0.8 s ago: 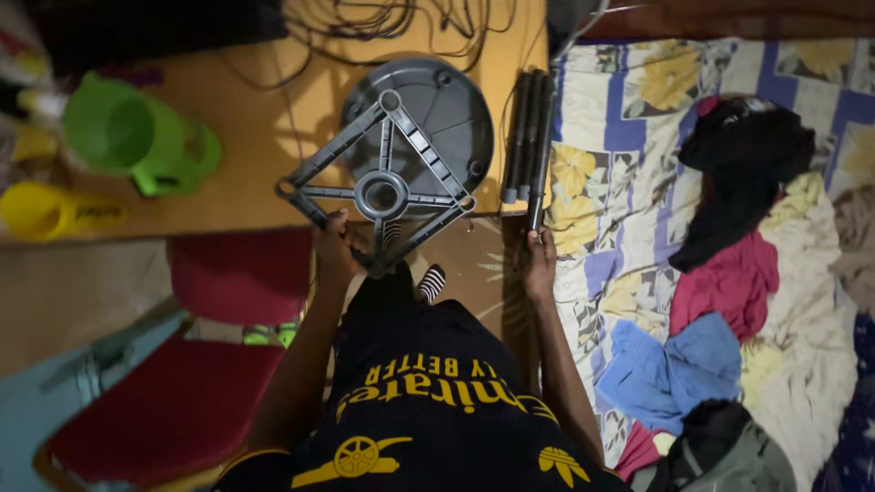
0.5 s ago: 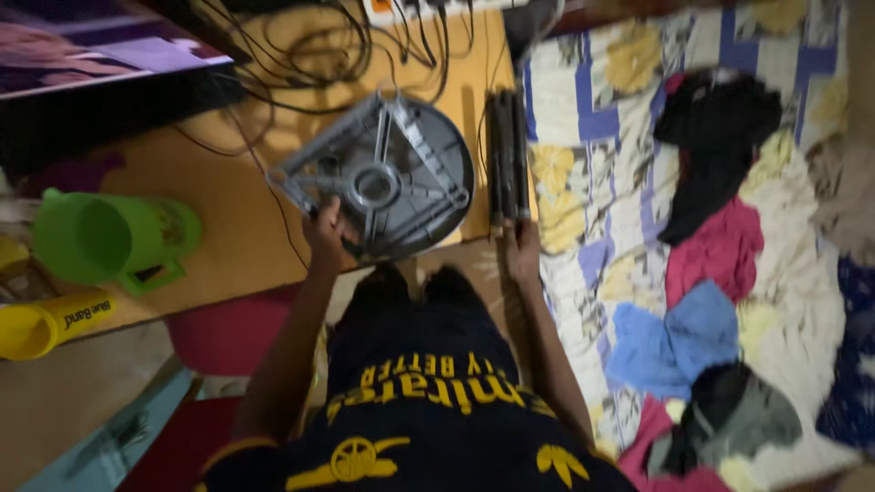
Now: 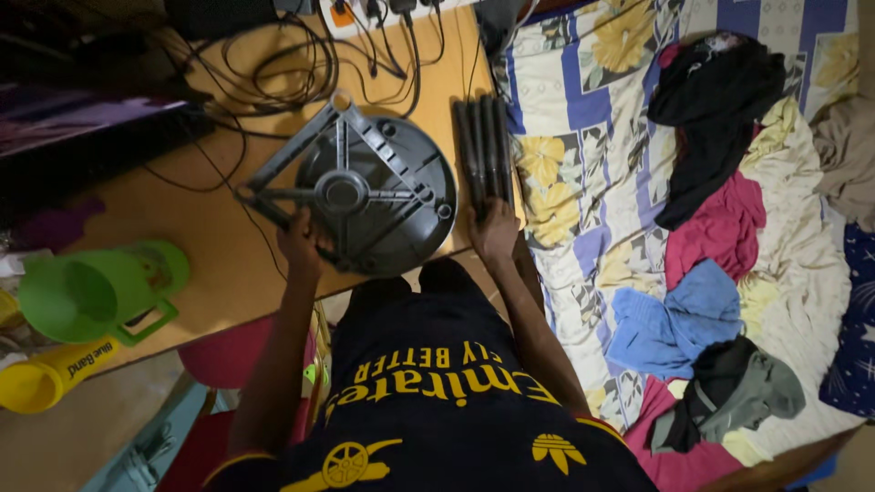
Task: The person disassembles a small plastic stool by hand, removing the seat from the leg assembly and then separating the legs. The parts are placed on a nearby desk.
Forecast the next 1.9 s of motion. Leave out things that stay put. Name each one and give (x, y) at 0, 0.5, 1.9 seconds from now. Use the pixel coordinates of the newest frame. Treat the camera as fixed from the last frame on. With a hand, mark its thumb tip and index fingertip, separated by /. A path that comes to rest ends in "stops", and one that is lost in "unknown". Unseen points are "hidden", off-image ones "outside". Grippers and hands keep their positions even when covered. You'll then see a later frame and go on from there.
left hand: (303, 208)/(302, 227) (293, 211)/(293, 226) (289, 200)/(299, 207)
right hand: (469, 207)/(487, 199) (461, 187)/(505, 163) (394, 196)/(399, 192)

